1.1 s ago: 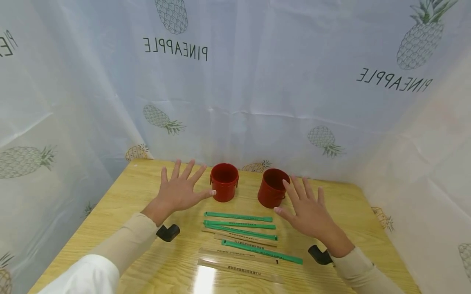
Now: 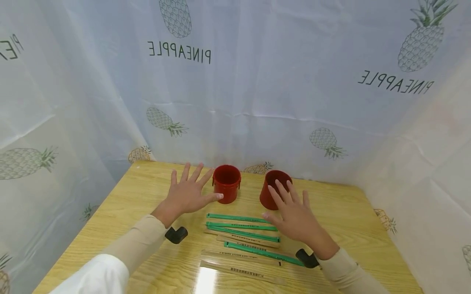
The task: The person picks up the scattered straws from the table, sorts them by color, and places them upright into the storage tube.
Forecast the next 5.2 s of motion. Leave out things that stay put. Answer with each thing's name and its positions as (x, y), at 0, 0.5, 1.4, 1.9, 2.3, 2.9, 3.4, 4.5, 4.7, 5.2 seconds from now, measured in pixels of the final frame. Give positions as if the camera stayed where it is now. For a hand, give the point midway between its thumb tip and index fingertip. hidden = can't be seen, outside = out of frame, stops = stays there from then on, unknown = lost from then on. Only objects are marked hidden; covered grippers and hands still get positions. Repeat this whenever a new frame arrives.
right hand: (266, 202) (259, 207) (253, 218) (251, 224) unknown

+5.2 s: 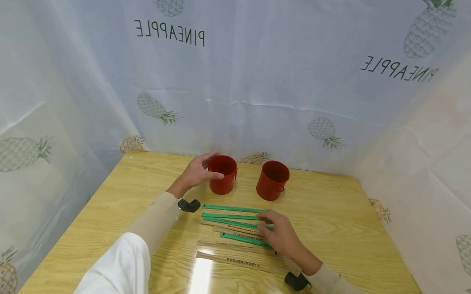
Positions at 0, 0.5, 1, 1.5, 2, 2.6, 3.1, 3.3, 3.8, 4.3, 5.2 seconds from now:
green wrapped straw: (238, 224) (238, 224) (238, 224) (237, 227) (238, 222) (246, 197) (247, 191) (246, 188) (240, 171) (236, 158) (223, 141)
right hand: (257, 225) (261, 222) (258, 228) (256, 231) (260, 231) (261, 219) (256, 211) (253, 206) (246, 192) (239, 180) (225, 162)

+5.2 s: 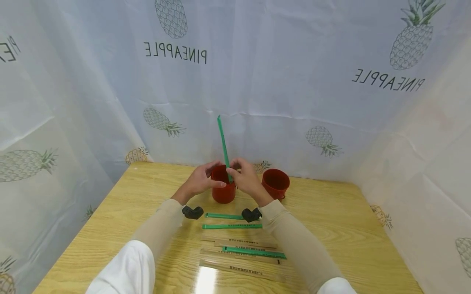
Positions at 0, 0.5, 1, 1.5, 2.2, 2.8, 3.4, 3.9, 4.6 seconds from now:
green wrapped straw: (224, 149) (222, 148) (218, 151) (225, 162) stops
right hand: (227, 169) (223, 168) (221, 169) (222, 169) (231, 180) (244, 201) (247, 214) (246, 217) (245, 222)

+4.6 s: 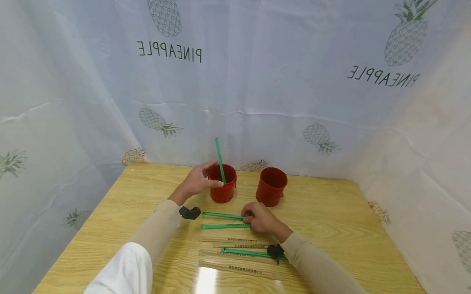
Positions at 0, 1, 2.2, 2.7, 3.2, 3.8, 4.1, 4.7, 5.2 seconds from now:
green wrapped straw: (236, 216) (238, 188) (232, 151) (227, 155) (222, 162) stops
right hand: (243, 221) (245, 198) (231, 162) (225, 165) (227, 166) (238, 185) (242, 203) (241, 224) (243, 226)

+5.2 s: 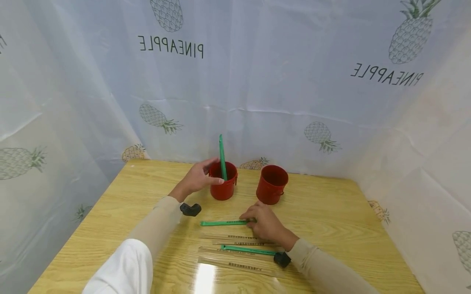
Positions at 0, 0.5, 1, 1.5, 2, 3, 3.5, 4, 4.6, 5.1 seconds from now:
green wrapped straw: (236, 223) (238, 226) (240, 217) (241, 191) (242, 157) (221, 154) (221, 160) stops
right hand: (244, 224) (247, 231) (250, 225) (248, 202) (239, 172) (222, 166) (220, 166) (226, 170) (242, 207) (257, 242)

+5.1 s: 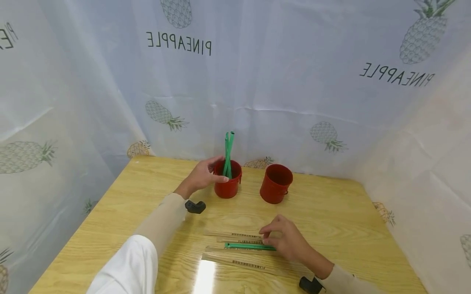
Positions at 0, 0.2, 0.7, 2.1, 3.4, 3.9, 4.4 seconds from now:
green wrapped straw: (262, 247) (262, 247) (262, 249) (258, 196) (238, 143) (233, 158) (230, 158)
right hand: (261, 241) (264, 247) (262, 253) (258, 203) (236, 149) (232, 163) (237, 171)

